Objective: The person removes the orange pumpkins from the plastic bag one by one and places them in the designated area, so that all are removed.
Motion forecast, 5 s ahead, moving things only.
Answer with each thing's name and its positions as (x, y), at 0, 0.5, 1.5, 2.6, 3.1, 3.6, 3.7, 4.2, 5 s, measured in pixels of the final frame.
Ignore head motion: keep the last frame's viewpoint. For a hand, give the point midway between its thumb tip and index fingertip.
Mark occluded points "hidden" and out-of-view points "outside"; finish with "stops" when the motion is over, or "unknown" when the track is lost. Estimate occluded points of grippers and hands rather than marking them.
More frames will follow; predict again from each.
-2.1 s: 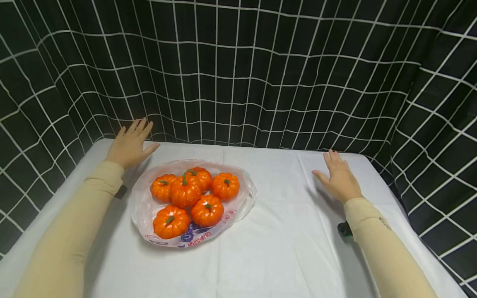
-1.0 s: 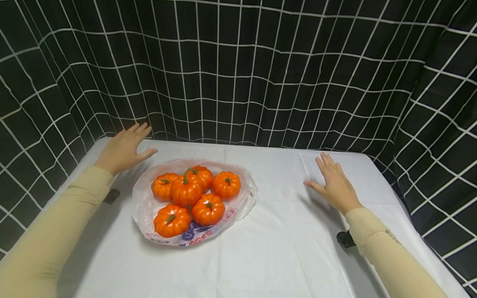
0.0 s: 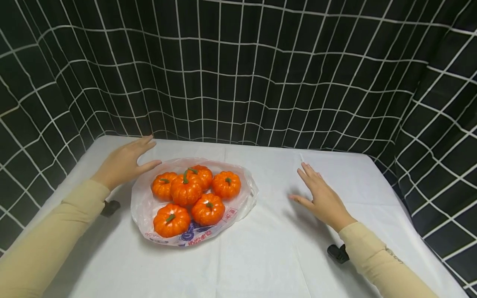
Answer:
small orange pumpkin: (186, 190) (186, 190) (186, 190) (186, 190) (186, 190) (186, 190) (186, 190) (187, 189) (196, 183)
left hand: (176, 153) (173, 159) (172, 163) (173, 168) stops
right hand: (299, 180) (288, 185) (264, 189) (226, 194) (215, 189) (208, 184) (207, 183) (204, 182) (212, 178)

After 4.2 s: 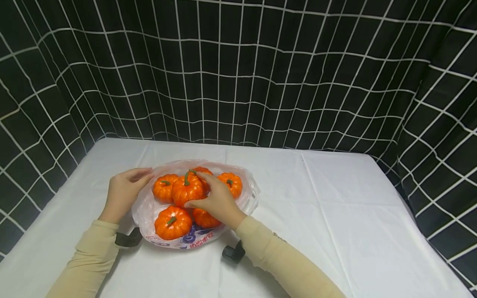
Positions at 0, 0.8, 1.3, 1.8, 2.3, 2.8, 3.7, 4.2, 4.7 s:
small orange pumpkin: (188, 190) (197, 185) (223, 180) (251, 176) (271, 177) (284, 179) (289, 178) (287, 180) (287, 181)
right hand: (205, 183) (213, 179) (238, 176) (264, 173) (282, 174) (294, 176) (300, 174) (299, 175) unknown

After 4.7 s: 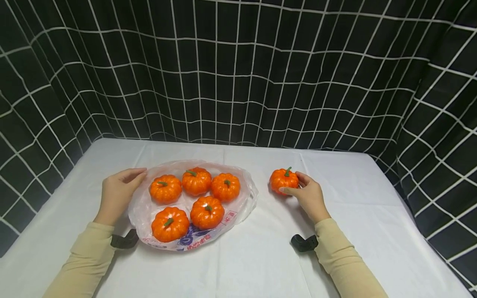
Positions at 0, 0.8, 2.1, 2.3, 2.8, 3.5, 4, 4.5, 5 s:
small orange pumpkin: (207, 213) (207, 213) (207, 213) (207, 213) (207, 213) (207, 213) (207, 213) (206, 211) (218, 206)

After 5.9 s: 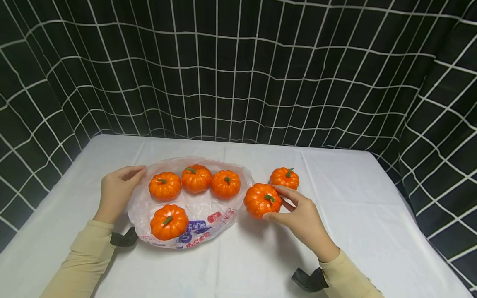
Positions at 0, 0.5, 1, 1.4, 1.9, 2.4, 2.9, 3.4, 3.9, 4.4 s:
small orange pumpkin: (262, 200) (289, 201) (306, 197) (317, 194) (323, 187) (325, 183) stops
right hand: (276, 195) (300, 194) (315, 192) (326, 188) (330, 181) (333, 177) (331, 177) (331, 178) (333, 173) (307, 171)

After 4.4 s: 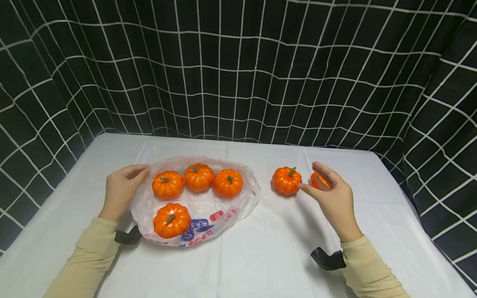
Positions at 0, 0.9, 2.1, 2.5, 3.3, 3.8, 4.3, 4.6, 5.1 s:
small orange pumpkin: (172, 220) (172, 220) (172, 220) (172, 220) (176, 215) (197, 208) (233, 205) (256, 205) (287, 208)
right hand: (310, 171) (249, 190) (199, 206) (192, 210) (194, 206) (214, 200) (248, 197) (269, 198) (297, 200)

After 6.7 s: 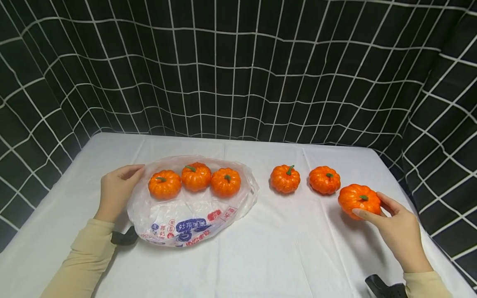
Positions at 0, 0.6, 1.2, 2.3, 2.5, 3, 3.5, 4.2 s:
small orange pumpkin: (359, 202) (368, 190) (369, 183) (366, 184) stops
right hand: (365, 194) (373, 182) (374, 176) unknown

